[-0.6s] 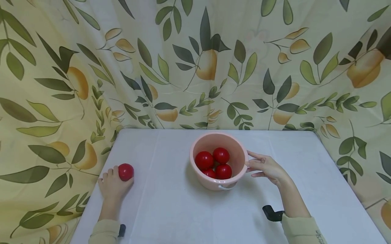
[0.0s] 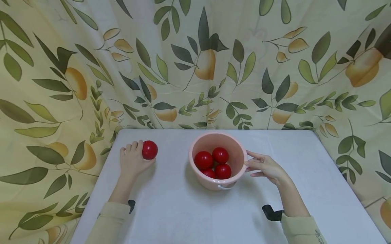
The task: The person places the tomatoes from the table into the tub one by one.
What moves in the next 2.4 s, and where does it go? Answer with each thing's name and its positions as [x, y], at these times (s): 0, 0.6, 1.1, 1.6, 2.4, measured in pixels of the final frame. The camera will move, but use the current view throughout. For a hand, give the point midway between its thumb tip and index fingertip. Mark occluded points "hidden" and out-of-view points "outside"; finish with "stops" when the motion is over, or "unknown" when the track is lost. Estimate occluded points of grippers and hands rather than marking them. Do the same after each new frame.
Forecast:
red tomato: [149, 150] [188, 137] [218, 153] [221, 163] [222, 171]
left hand: [155, 150] [194, 137] [224, 153] [228, 165] [225, 169]

